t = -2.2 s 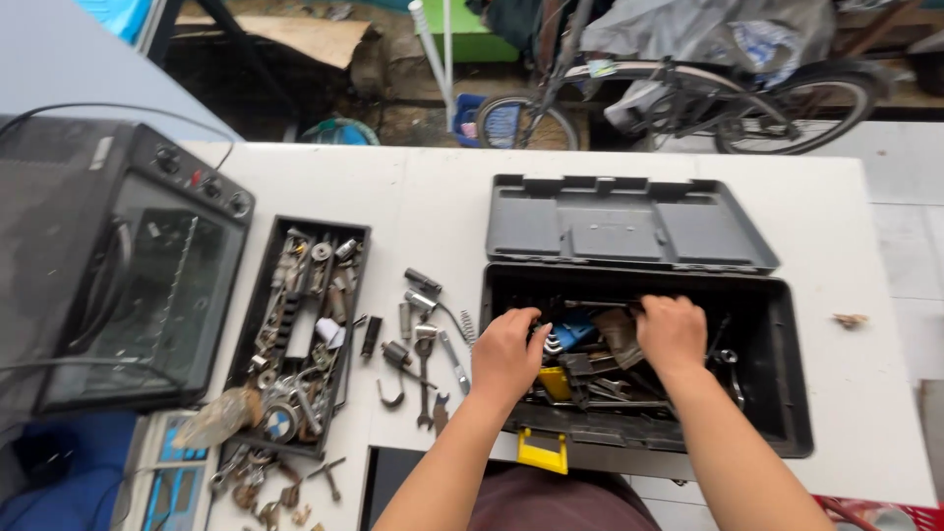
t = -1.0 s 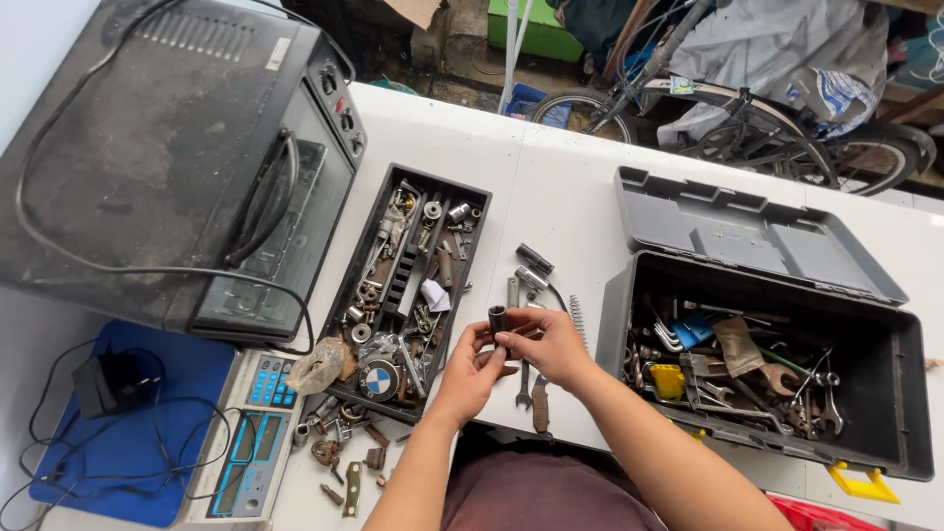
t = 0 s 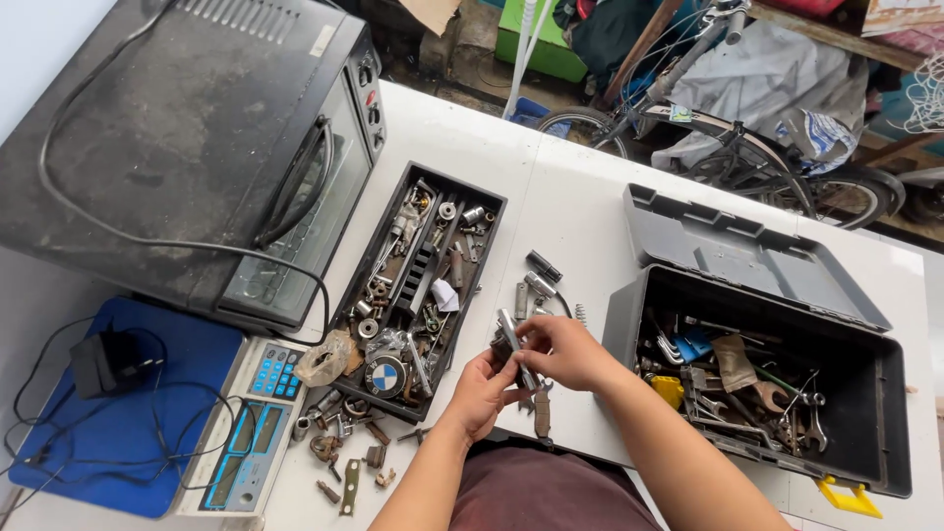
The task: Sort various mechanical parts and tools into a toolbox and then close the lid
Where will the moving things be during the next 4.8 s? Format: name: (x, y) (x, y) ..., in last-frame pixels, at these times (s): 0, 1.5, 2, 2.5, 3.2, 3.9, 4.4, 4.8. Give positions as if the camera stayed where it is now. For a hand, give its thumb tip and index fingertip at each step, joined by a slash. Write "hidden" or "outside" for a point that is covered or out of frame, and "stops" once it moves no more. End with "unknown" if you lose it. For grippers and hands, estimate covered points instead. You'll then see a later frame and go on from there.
black deep socket: (500, 351) (492, 344) (624, 362) (741, 373) (750, 381) (742, 379) hidden hidden
long silver tube spanner: (515, 347) (509, 347) (632, 366) (750, 375) (751, 383) hidden hidden hidden
short thick silver cylinder: hidden (565, 341) (746, 319) hidden hidden hidden hidden hidden
left hand: (522, 354)/(524, 348) (515, 359)/(517, 343) (631, 379)/(624, 364) (739, 386)/(724, 377) (746, 399)/(725, 376) (729, 411)/(705, 371) (509, 350)/(491, 333) (505, 347)/(486, 311)
right hand: (521, 358)/(518, 340) (578, 347)/(542, 327) (731, 330)/(743, 307) (759, 417)/(746, 397) (705, 367)/(681, 360) (683, 385)/(674, 357) (651, 349)/(648, 340) (574, 388)/(569, 373)

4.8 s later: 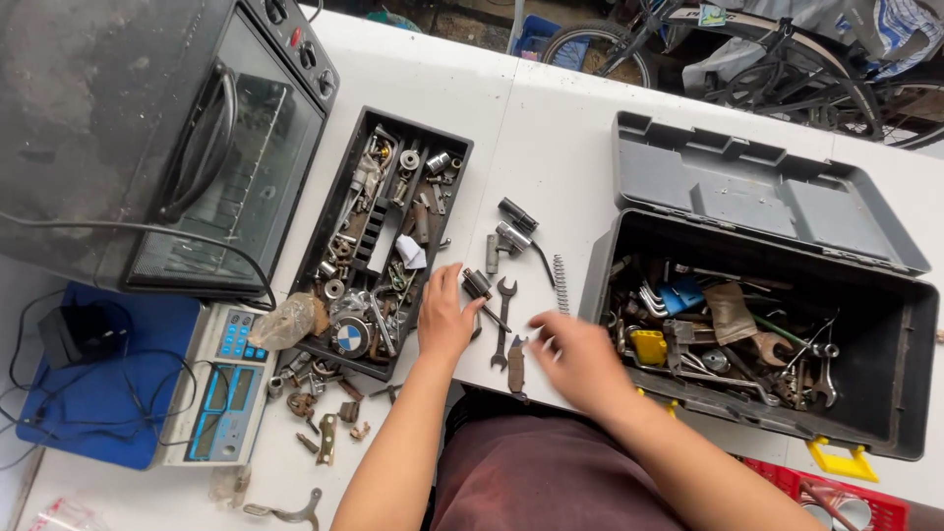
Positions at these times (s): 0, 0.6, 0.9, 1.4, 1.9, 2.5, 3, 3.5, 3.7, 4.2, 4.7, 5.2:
open-end wrench: (503, 323) (510, 307) (515, 299) (605, 360) (713, 311) hidden hidden hidden hidden hidden hidden hidden
U-shaped metal hook: (475, 324) (478, 324) (470, 313) (581, 272) (674, 245) hidden hidden hidden hidden hidden hidden hidden
shiny chrome socket: (513, 236) (513, 236) (513, 236) (513, 236) (513, 236) (513, 236) (560, 250) (634, 274) (703, 321) hidden hidden hidden
left hand: (481, 302)/(460, 267) (473, 345)/(470, 328) (471, 325)/(463, 319) (578, 287)/(575, 277) (677, 246)/(676, 230) (543, 278)/(536, 270) (514, 244)/(520, 226) (639, 276)/(627, 254) (720, 328)/(709, 302) (721, 343)/(696, 320) (739, 340)/(730, 331) (484, 330)/(470, 322)
right hand: (536, 344)/(532, 329) (502, 327)/(524, 332) (510, 316)/(522, 330) (619, 378)/(626, 396) (725, 321)/(710, 335) (701, 243)/(704, 245) (692, 262)/(698, 261) (664, 319)/(667, 286) (704, 344)/(699, 315) (866, 306)/(878, 313) (860, 325)/(865, 310) (685, 359)/(685, 338)

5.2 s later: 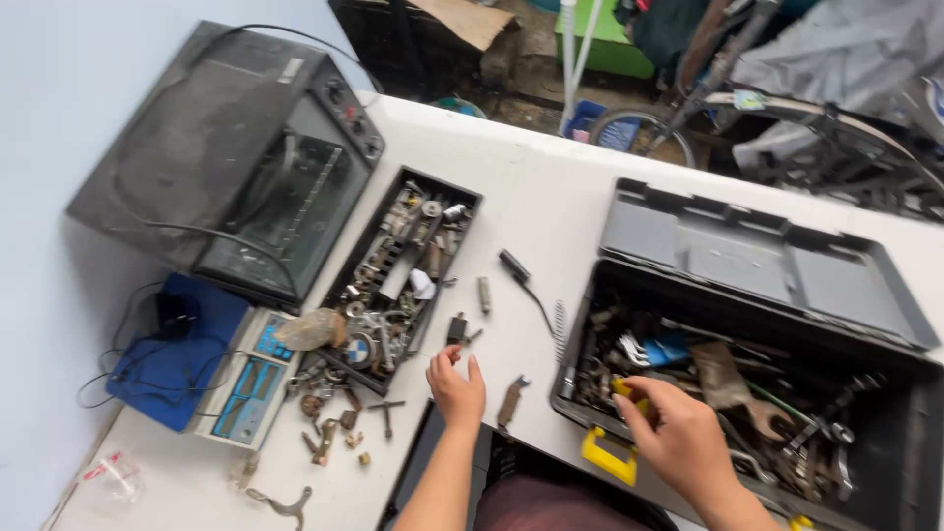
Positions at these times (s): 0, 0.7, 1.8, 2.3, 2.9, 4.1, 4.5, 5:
dark spark plug socket: (513, 267) (523, 262) (809, 429) (790, 427) hidden hidden hidden hidden
dull grey deep socket: (484, 295) (484, 295) (650, 363) (703, 392) (761, 423) hidden (817, 476) (817, 476)
rusty brake pad: (510, 403) (510, 403) (510, 403) (510, 403) (510, 403) (510, 403) (519, 386) (500, 368)
left hand: (469, 360)/(458, 350) (463, 339)/(461, 322) (654, 379)/(675, 349) (701, 427)/(712, 407) (813, 455)/(818, 421) (561, 379)/(557, 369) (522, 402)/(511, 388) (465, 340)/(466, 313)
right hand: (621, 403)/(625, 385) (517, 273)/(532, 269) (789, 448)/(822, 433) (825, 460)/(811, 455) (855, 474)/(850, 456) (837, 490)/(823, 455) (674, 427)/(669, 396) (545, 333)/(551, 316)

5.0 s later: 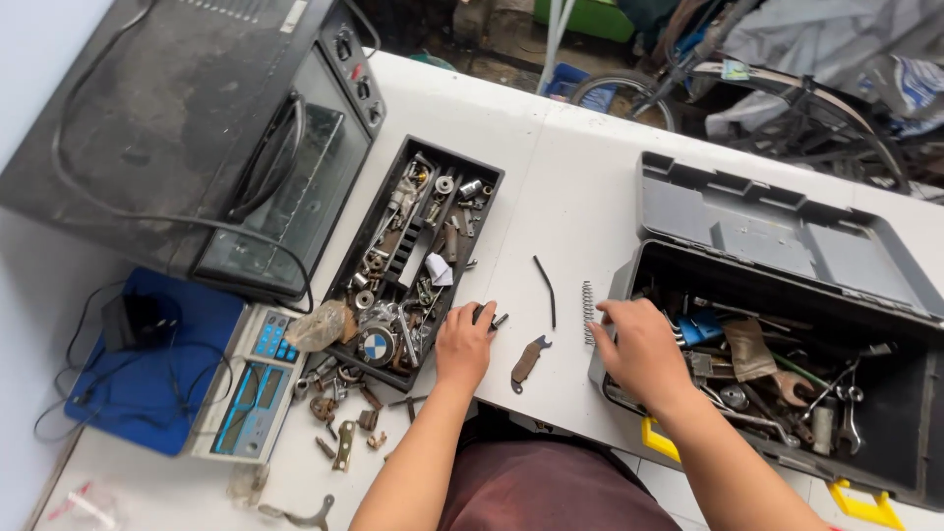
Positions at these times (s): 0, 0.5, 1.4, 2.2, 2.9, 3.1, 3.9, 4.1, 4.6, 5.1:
black block tool with thin rod: (479, 313) (465, 319) (700, 339) hidden hidden hidden hidden hidden hidden hidden
bent black rod: (549, 289) (540, 261) (870, 428) hidden hidden hidden hidden hidden hidden hidden
slim silver socket wrench: hidden hidden hidden hidden hidden hidden (460, 344) (475, 392) (668, 440) (846, 402)
left hand: (490, 334)/(490, 305) (465, 320)/(457, 299) (738, 366)/(716, 305) (705, 448)/(690, 428) (434, 432)/(427, 427) (383, 432)/(372, 430) (369, 407)/(360, 395) (449, 421)/(447, 386) (651, 439)/(656, 434) (813, 454)/(801, 424)
right hand: (596, 328)/(598, 309) (550, 298)/(551, 288) (870, 431)/(865, 423) (809, 398)/(800, 377) (560, 437)/(558, 409) (482, 396)/(470, 370) (477, 348)/(474, 346) (508, 375)/(506, 375) (700, 453)/(689, 447) (875, 427)/(863, 415)

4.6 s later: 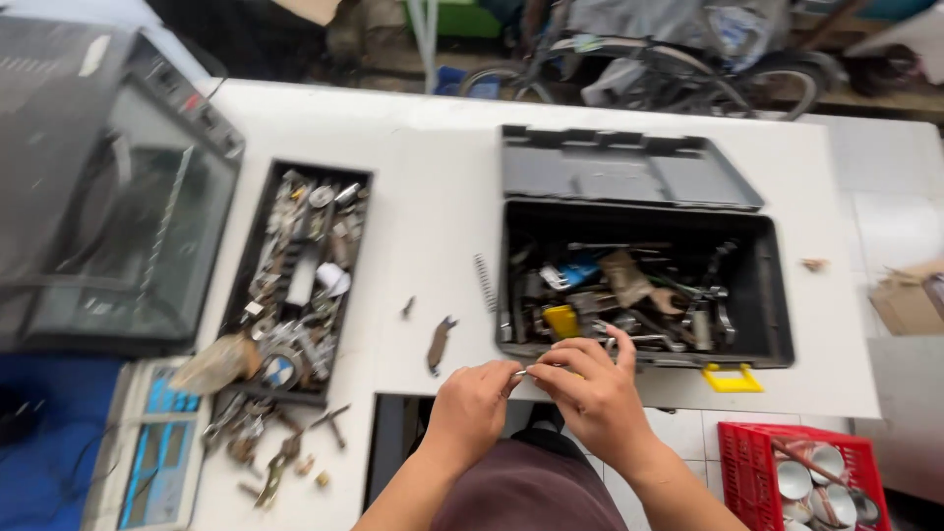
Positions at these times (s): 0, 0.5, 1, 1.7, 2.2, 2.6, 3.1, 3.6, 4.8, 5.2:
rusty brake pad: (440, 344) (440, 344) (440, 344) (440, 344) (440, 344) (440, 344) (440, 344) (440, 344) (426, 335) (385, 354)
slim silver socket wrench: (522, 375) (679, 307) hidden hidden hidden hidden hidden hidden hidden hidden
left hand: (514, 380)/(519, 374) (638, 352)/(626, 330) (605, 409)/(595, 393) (329, 488)/(328, 480) outside (330, 491)/(306, 479) (296, 457)/(283, 451) (380, 399)/(373, 392) (443, 340)/(442, 339) (398, 374)/(392, 377)
right hand: (542, 375)/(532, 373) (703, 321)/(694, 314) (649, 340)/(646, 337) (379, 440)/(377, 428) (287, 459)/(260, 454) (333, 431)/(324, 422) (337, 401)/(339, 395) (435, 349)/(437, 322) (646, 269)/(668, 255) (411, 361)/(410, 368)

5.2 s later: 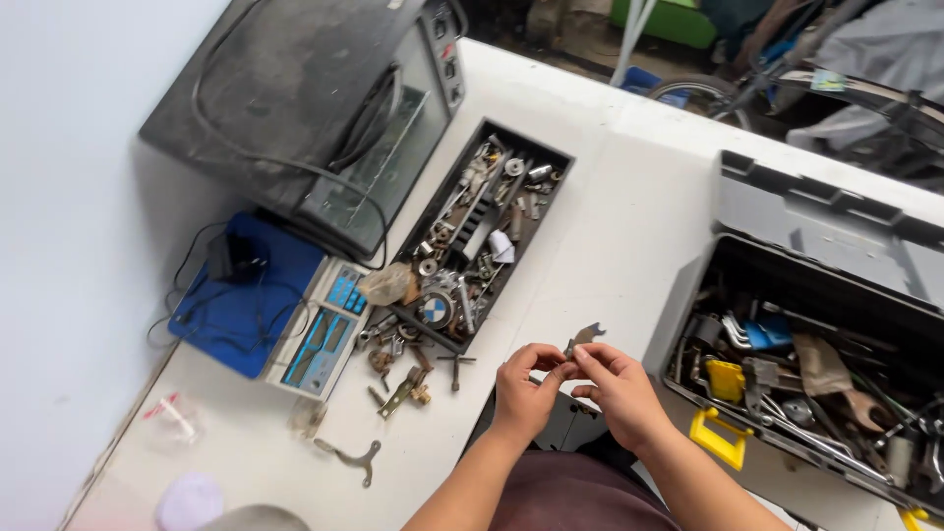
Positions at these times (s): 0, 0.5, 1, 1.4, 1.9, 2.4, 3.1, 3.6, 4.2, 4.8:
rusty brake pad: (581, 342) (557, 337) stops
dirty crumpled plastic bag: (386, 285) (386, 285) (448, 305) (522, 213) (617, 264) stops
black tool tray of small parts: (479, 232) (479, 232) (479, 232) (479, 232) (480, 222) (505, 236) (526, 258) (526, 259) (526, 259) (532, 252)
left hand: (573, 362)/(564, 362) (418, 330)/(405, 323) (429, 321)/(425, 316) (437, 341)/(427, 316) (447, 364)/(426, 342) (459, 382)/(447, 356) (463, 370)/(457, 356) (465, 337)/(458, 324) (468, 286)/(467, 261) (465, 281)/(454, 276)
right hand: (576, 352)/(571, 358) (503, 277)/(511, 278) (446, 329)/(450, 271) (508, 222)/(504, 213) (514, 290)/(507, 273) (517, 304)/(528, 296) (484, 316)/(492, 314) (535, 307)/(538, 300) (554, 344)/(552, 314) (567, 355)/(558, 315)

